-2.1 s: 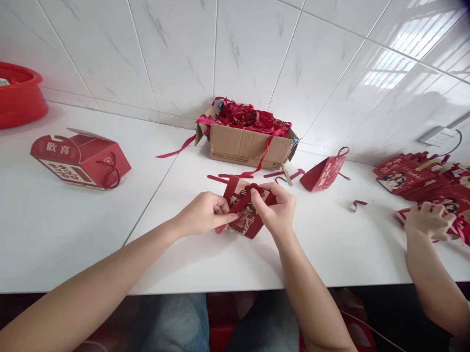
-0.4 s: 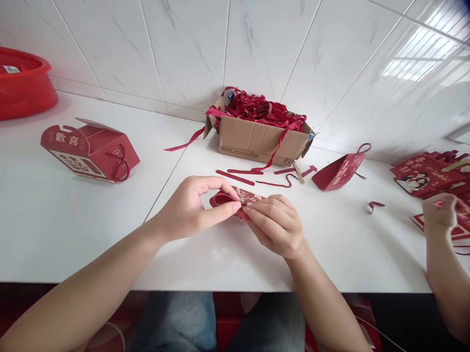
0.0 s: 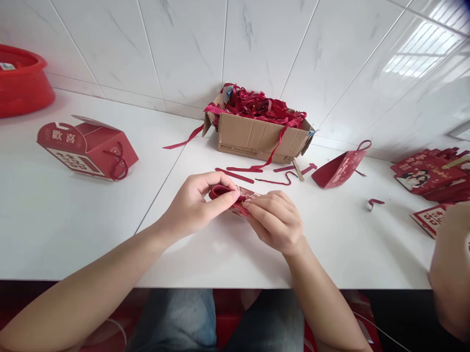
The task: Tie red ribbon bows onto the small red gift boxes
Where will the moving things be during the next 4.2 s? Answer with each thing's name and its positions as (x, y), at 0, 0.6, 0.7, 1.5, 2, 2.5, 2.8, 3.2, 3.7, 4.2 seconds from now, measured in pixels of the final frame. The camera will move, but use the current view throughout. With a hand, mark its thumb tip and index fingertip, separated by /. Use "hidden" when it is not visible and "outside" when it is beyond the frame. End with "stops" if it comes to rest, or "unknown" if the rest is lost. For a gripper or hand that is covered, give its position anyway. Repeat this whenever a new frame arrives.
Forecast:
red gift box with couple illustration: (239, 203) (242, 206) (242, 208) (247, 210) (249, 209) (255, 208) (254, 208) (254, 209) (248, 230) (250, 221)
left hand: (240, 193)/(238, 200) (242, 195)/(243, 202) (242, 198)/(242, 202) (242, 211)/(240, 207) (246, 211)/(246, 209) (247, 213)/(250, 213) (248, 209)/(249, 207) (249, 208)/(248, 202) (247, 209)/(241, 181) (240, 197)/(241, 187)
right hand: (246, 211)/(243, 212) (248, 208)/(251, 202) (248, 207)/(252, 196) (249, 211)/(251, 205) (248, 214)/(246, 204) (248, 218)/(246, 208) (250, 211)/(250, 202) (252, 206)/(254, 205) (253, 206)/(254, 208) (251, 202)/(254, 197)

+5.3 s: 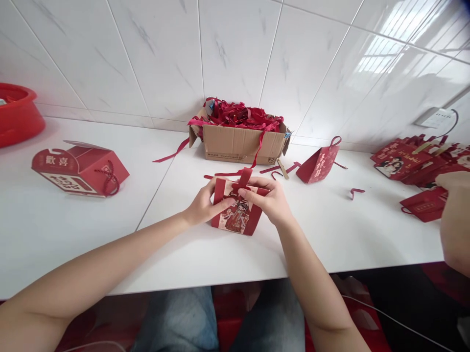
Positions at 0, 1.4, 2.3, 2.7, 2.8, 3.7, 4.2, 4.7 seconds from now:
red gift box with couple illustration: (237, 208) (318, 177) (314, 162) stops
red gift box with Chinese characters: (81, 170) (81, 170) (81, 170) (140, 163) (184, 171) (231, 202) (228, 211) (223, 203)
left hand: (234, 201)/(233, 184) (234, 205)/(231, 182) (103, 162)/(7, 141) (159, 171)/(107, 138) (189, 182)/(158, 145) (217, 199)/(226, 186) (215, 214)/(226, 192) (207, 177)/(212, 179)
right hand: (239, 193)/(239, 184) (302, 192)/(324, 187) (307, 179)/(309, 179) (308, 182)/(308, 173) (300, 182)/(299, 174) (246, 192)/(252, 192) (245, 200)/(253, 202) (248, 194)/(243, 191)

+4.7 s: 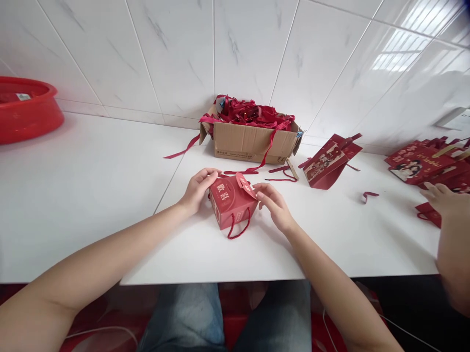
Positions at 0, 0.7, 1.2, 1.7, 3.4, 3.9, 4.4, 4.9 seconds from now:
red gift box with Chinese characters: (233, 199) (241, 192) (228, 181) (228, 176) (241, 210) (241, 210) (241, 210) (238, 201)
red satin ribbon: (265, 155) (265, 155) (265, 155) (265, 155) (265, 155) (265, 155) (267, 156) (296, 153)
left hand: (218, 173)/(222, 175) (221, 186)/(233, 175) (219, 175)/(231, 173) (211, 164)/(227, 173) unknown
right hand: (258, 192)/(253, 189) (250, 199)/(257, 176) (263, 192)/(257, 185) (264, 188)/(258, 189) (275, 171)/(271, 168) (275, 170)/(270, 167) (264, 175)/(258, 162) (304, 137)/(298, 137)

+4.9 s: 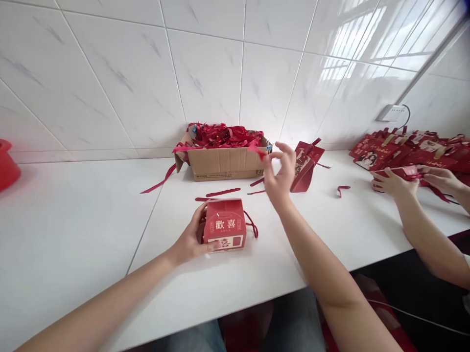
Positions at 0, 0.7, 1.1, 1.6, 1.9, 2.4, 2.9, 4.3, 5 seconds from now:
red gift box with Chinese characters: (224, 225) (209, 212) stops
red satin ribbon: (261, 174) (248, 203) (235, 232) (204, 233) (202, 232) (207, 234) (208, 237) (201, 236) (213, 214)
left hand: (221, 242)/(214, 203) (214, 228)/(191, 204) stops

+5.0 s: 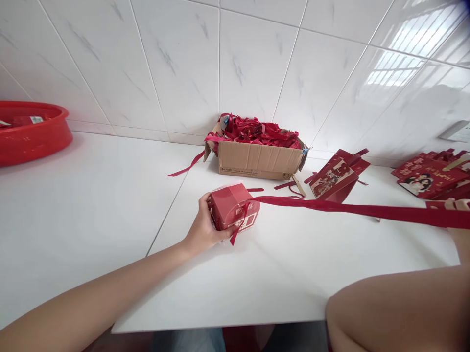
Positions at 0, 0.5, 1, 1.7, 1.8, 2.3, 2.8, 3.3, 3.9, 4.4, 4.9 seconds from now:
red satin ribbon: (260, 220) (269, 204) (253, 213) (254, 207) (254, 208) (255, 211) (260, 214) (260, 216) (261, 215) (269, 206) (273, 226)
left hand: (237, 230)/(218, 196) (236, 230)/(218, 196) (238, 231)/(220, 194) (237, 231)/(219, 193) (237, 231)/(219, 193) (238, 235)/(222, 193) (240, 237)/(223, 194) stops

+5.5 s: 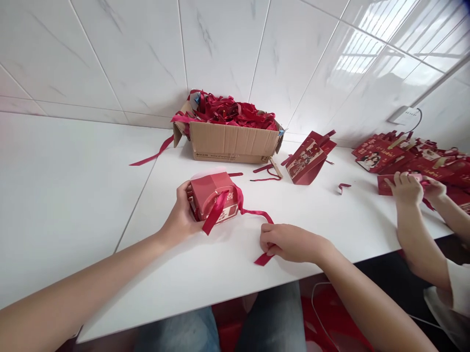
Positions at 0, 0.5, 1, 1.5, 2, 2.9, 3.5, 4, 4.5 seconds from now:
red satin ribbon: (251, 212) (253, 209) (234, 200) stops
right hand: (275, 247)/(272, 257) (247, 167)/(254, 163) (229, 185)/(237, 178) (227, 183)/(234, 177) (228, 178)/(222, 169) (233, 186)/(232, 190) (223, 182)/(229, 185) (225, 182)/(232, 186) (221, 176)/(232, 181)

